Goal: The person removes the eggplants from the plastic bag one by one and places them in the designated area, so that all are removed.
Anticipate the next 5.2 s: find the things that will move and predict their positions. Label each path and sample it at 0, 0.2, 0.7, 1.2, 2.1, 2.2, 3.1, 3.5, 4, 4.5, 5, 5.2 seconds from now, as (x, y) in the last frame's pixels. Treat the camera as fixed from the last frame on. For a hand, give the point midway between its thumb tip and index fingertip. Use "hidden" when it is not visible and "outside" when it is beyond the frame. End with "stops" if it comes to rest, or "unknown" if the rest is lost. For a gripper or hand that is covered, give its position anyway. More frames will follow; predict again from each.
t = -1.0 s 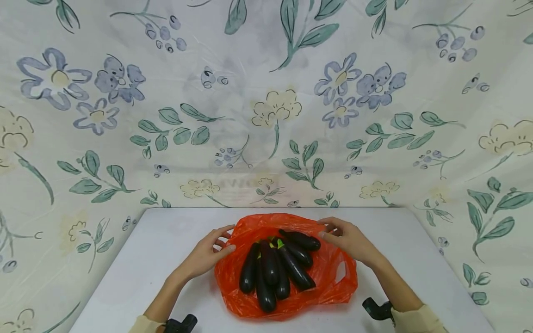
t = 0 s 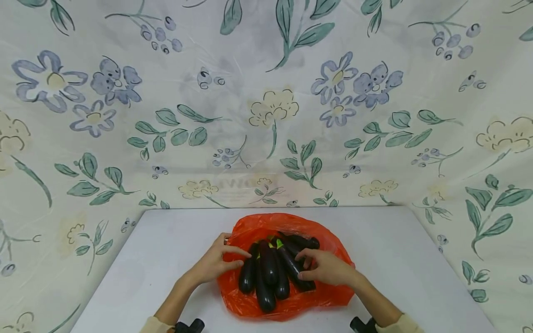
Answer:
dark purple eggplant: (294, 267) (294, 268) (294, 269) (293, 264) (293, 256) (294, 255) (324, 219) (342, 225) (348, 231) (348, 238) stops
left hand: (234, 257) (234, 255) (229, 252) (228, 251) (223, 250) (224, 250) (222, 249) (219, 250) (220, 249) (223, 250) (230, 252) (230, 252)
right hand: (283, 266) (283, 267) (282, 269) (282, 265) (284, 255) (285, 253) (313, 221) (329, 224) (335, 231) (338, 237) stops

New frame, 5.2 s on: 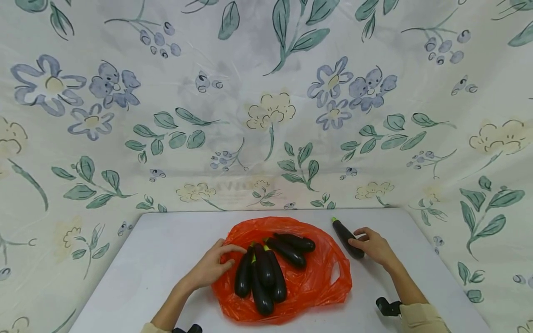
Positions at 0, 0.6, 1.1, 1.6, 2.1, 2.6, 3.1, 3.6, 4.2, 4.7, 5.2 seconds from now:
right hand: (338, 237) (338, 237) (332, 223) (305, 231) (292, 241) (286, 240) (287, 243) (289, 244) (293, 247) (297, 245) (301, 243)

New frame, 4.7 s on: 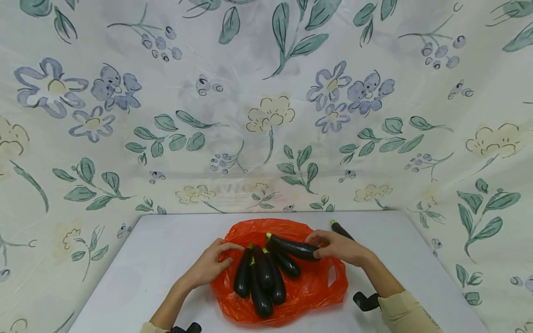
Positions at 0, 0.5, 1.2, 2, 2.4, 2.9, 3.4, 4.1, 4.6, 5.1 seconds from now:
slender dark purple eggplant: (293, 248) (298, 245) (317, 238) (336, 228) (345, 223) (353, 227) (355, 233) stops
right hand: (296, 247) (300, 245) (319, 241) (333, 233) (340, 228) (347, 231) (350, 237) stops

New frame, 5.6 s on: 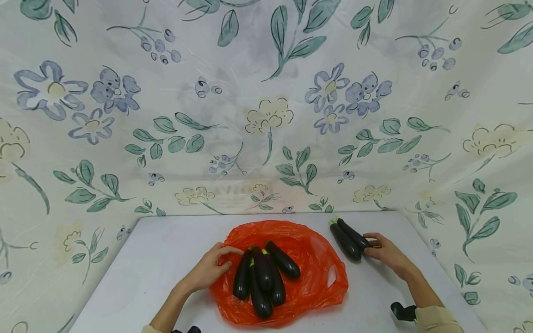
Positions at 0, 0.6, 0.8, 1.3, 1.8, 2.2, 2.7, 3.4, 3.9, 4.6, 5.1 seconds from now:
right hand: (348, 241) (348, 241) (348, 241) (350, 240) (352, 239) (354, 238) (357, 231) (345, 219) (324, 221) (303, 231) (287, 238)

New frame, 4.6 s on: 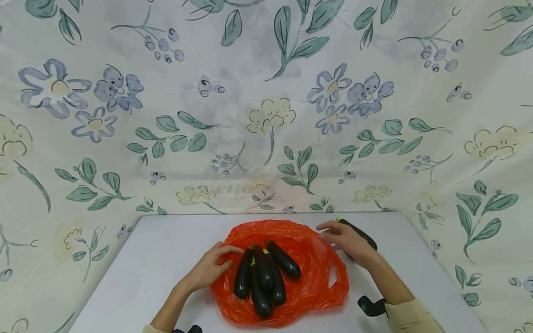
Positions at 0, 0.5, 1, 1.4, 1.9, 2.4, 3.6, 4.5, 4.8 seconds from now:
dark eggplant with bright green stem: (284, 260) (284, 260) (284, 260) (284, 260) (283, 260) (283, 260) (286, 258) (291, 255) (294, 250)
right hand: (304, 231) (289, 238) (280, 246) (275, 250) (271, 256) (271, 258) (276, 256) (283, 251) (286, 246)

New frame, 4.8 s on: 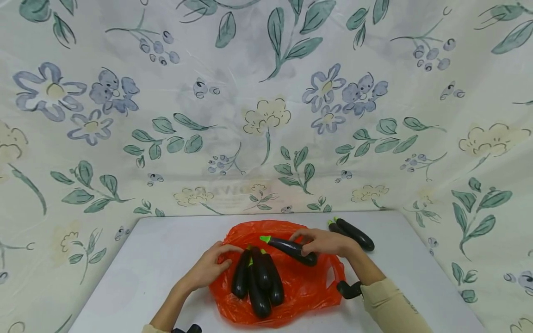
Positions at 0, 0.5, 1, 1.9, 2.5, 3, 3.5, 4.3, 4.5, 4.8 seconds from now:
dark eggplant with bright green stem: (291, 250) (293, 247) (295, 245) (312, 237) (324, 225) (334, 219) (341, 213) (353, 215) (355, 215) (360, 217)
right hand: (283, 246) (285, 243) (287, 240) (304, 234) (313, 223) (326, 219) (334, 214) (346, 213) (348, 214) (352, 216)

